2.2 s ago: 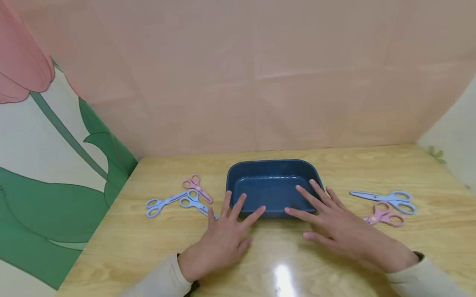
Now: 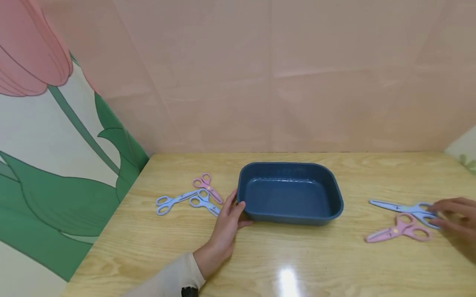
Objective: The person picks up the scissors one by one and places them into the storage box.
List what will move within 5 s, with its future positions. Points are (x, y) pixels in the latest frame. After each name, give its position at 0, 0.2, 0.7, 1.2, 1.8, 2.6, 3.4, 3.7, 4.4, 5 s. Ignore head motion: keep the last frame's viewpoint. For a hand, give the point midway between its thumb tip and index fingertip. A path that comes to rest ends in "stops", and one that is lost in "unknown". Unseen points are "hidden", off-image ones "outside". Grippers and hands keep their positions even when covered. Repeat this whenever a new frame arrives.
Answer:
large light blue scissors: (408, 210) (408, 210) (409, 209) (412, 209) (413, 210) (416, 206) (416, 206) (418, 204) (422, 199) (410, 196)
right hand: (437, 213) (438, 215) (436, 218) (437, 218) (441, 215) (439, 207) (441, 212) (437, 208) (447, 205) (439, 202)

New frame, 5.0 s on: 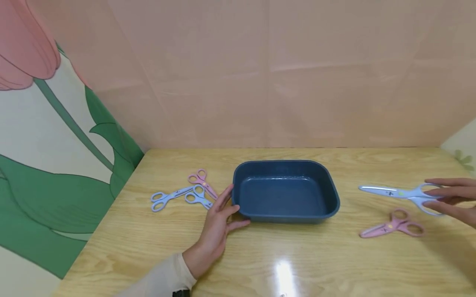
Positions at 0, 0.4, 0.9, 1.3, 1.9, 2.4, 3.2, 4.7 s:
large light blue scissors: (406, 194) (390, 192) (359, 184) (340, 183) (324, 189) (318, 189) (312, 195) (302, 201)
right hand: (434, 198) (418, 202) (388, 189) (369, 188) (348, 192) (341, 193) (331, 197) (324, 202)

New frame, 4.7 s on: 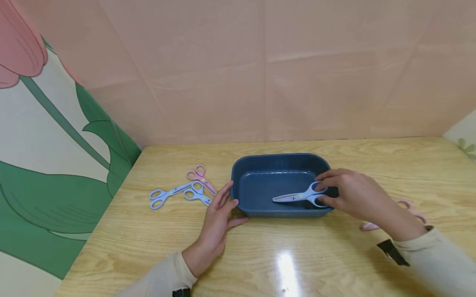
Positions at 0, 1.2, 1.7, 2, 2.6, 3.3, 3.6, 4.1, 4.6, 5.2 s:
large pink scissors: (376, 225) (376, 225) (376, 225) (376, 225) (376, 225) (397, 225) (391, 222) (375, 217) (367, 218) (368, 214)
right hand: (326, 196) (344, 186) (379, 191) (396, 191) (409, 207) (410, 214) (406, 213) (395, 212) (383, 214) (387, 211)

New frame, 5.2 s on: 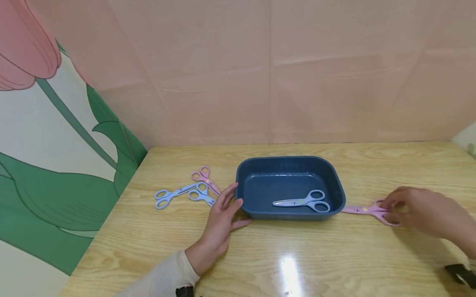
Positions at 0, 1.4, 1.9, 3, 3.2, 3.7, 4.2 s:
large pink scissors: (370, 211) (368, 200) stops
right hand: (393, 215) (390, 201) stops

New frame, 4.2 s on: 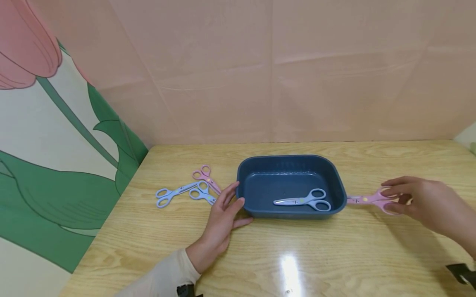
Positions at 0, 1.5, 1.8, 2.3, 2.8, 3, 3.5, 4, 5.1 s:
large pink scissors: (370, 200) (381, 184) (386, 172) (362, 168) (335, 165) (332, 164) (324, 163) (316, 166) (311, 169)
right hand: (392, 200) (406, 183) (413, 171) (388, 166) (358, 164) (354, 162) (345, 164) (336, 168) (330, 170)

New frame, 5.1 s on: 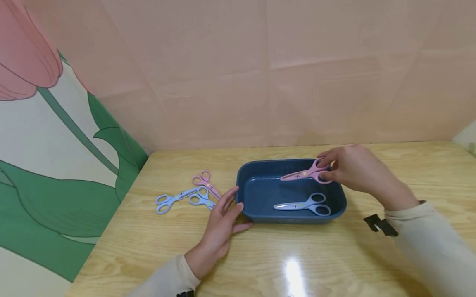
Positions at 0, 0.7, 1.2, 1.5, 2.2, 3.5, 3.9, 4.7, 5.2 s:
large pink scissors: (309, 172) (307, 177) (307, 178) (305, 179) (303, 181) (302, 182) (299, 188) stops
right hand: (329, 174) (326, 178) (325, 180) (324, 180) (323, 179) (323, 181) (325, 180) (334, 168) (350, 181)

